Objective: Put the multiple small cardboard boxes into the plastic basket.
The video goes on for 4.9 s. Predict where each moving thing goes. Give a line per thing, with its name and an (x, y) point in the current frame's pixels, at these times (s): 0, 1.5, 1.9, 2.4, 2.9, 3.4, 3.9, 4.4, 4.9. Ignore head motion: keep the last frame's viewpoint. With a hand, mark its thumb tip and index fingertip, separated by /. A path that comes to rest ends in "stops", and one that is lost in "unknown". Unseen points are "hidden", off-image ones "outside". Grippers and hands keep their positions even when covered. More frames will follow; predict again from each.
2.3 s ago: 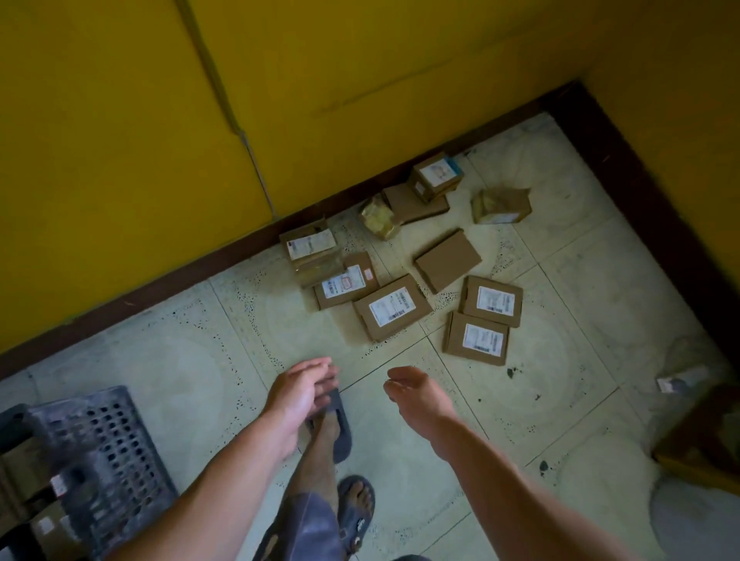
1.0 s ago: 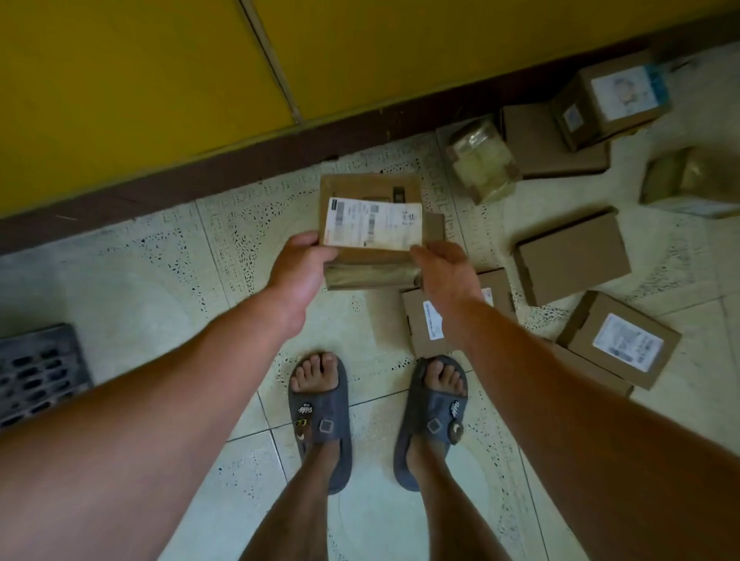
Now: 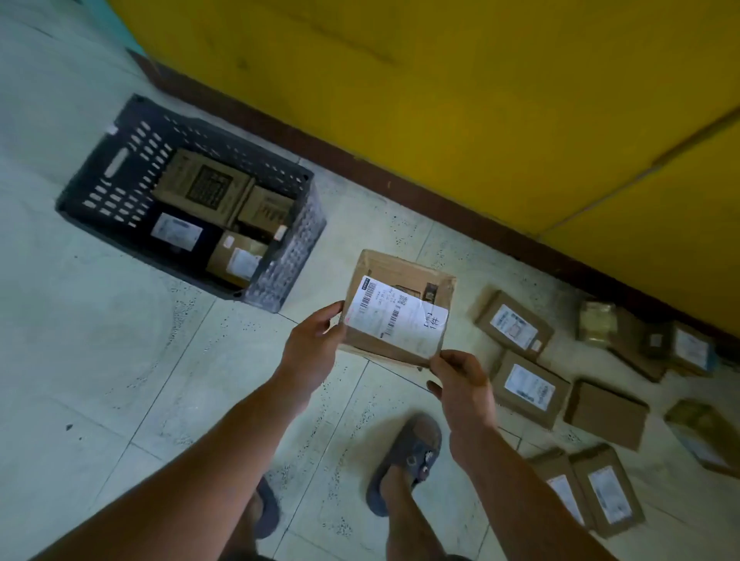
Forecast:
squarish cardboard box with clear-taped side and white label: (398, 310) (161, 213) (172, 233) (180, 242) (178, 241) (172, 222) (165, 236) (154, 230) (156, 223)
left hand: (345, 312)/(361, 298) (95, 192)/(103, 188) (128, 205)/(138, 203) (137, 215)/(145, 211) (134, 210)/(146, 211) (135, 194)/(144, 198) (132, 203)/(132, 206) (116, 213)/(116, 188) (129, 197)/(140, 198)
right hand: (430, 359)/(430, 353) (133, 197)/(134, 207) (159, 224)/(163, 228) (166, 232)/(180, 233) (165, 219)/(170, 233) (169, 194)/(168, 211) (153, 215)/(160, 225) (151, 219)/(156, 223) (155, 222)/(161, 221)

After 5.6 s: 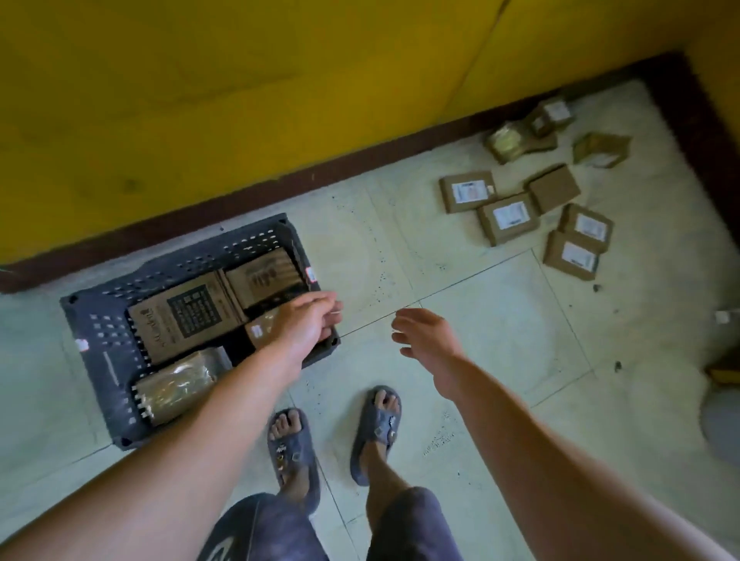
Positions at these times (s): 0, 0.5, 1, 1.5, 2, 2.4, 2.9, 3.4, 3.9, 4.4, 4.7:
oblong cardboard box with yellow tape: (601, 149) (601, 149) (601, 149) (601, 149) (601, 149) (602, 148) (611, 146) (654, 118) (667, 137) (644, 225) (579, 301)
left hand: (329, 300)/(340, 295) (610, 287)/(609, 286) (734, 221)/(729, 223) (714, 129)/(712, 132) (665, 125)/(664, 125) (614, 136)/(591, 135) (621, 138)/(615, 140) (658, 107)/(643, 103) (684, 130)/(654, 123) (668, 245)/(656, 231) (615, 339)/(595, 322)
right hand: (395, 324)/(390, 316) (651, 321)/(633, 315) outside outside (693, 139)/(683, 145) (636, 142)/(633, 145) (643, 141)/(636, 142) (701, 114)/(701, 111) (729, 129)/(718, 120) (698, 195)/(698, 193) (614, 262)/(618, 259)

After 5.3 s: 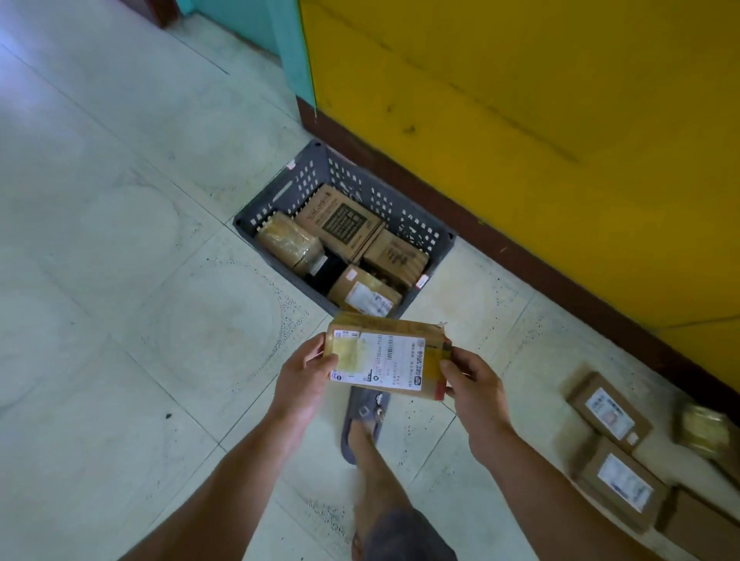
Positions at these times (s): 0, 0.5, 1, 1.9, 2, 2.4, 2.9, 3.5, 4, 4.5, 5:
oblong cardboard box with yellow tape: (386, 356) (366, 252) (370, 239) (404, 238) stops
left hand: (341, 362)/(352, 342) (329, 230)/(340, 218) (345, 218)/(355, 216) (384, 225)/(390, 225) (386, 226)/(390, 225) (374, 247)/(381, 245) (441, 273)/(449, 277) (663, 551)/(669, 554) outside outside outside
right hand: (444, 359)/(439, 350) (411, 258)/(407, 249) (384, 243)/(386, 243) (401, 256)/(405, 253) (399, 257)/(404, 254) (399, 259)/(403, 249) (470, 336)/(478, 334) outside outside outside outside

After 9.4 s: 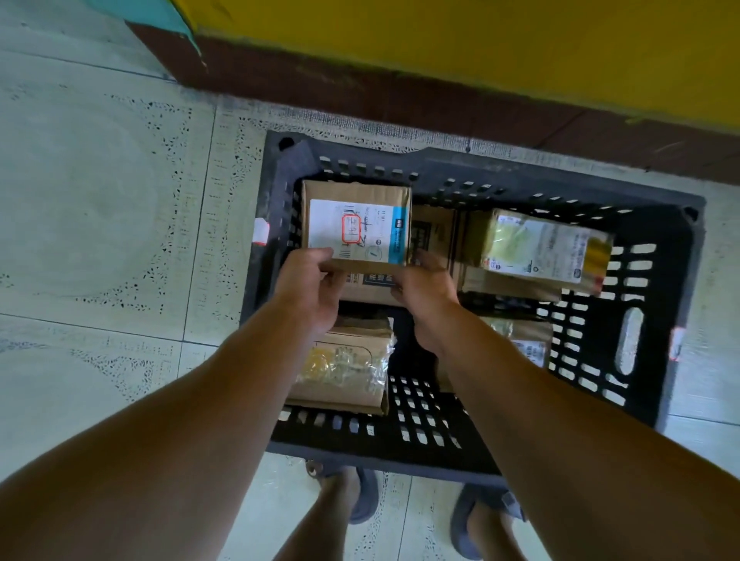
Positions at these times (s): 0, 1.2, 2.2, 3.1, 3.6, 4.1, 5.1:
flat brown mailer box with white label: outside outside outside outside outside outside (603, 417)
left hand: (338, 254)/(339, 243) outside outside outside outside outside (604, 480)/(585, 438)
right hand: (390, 266)/(404, 251) outside outside outside outside outside outside

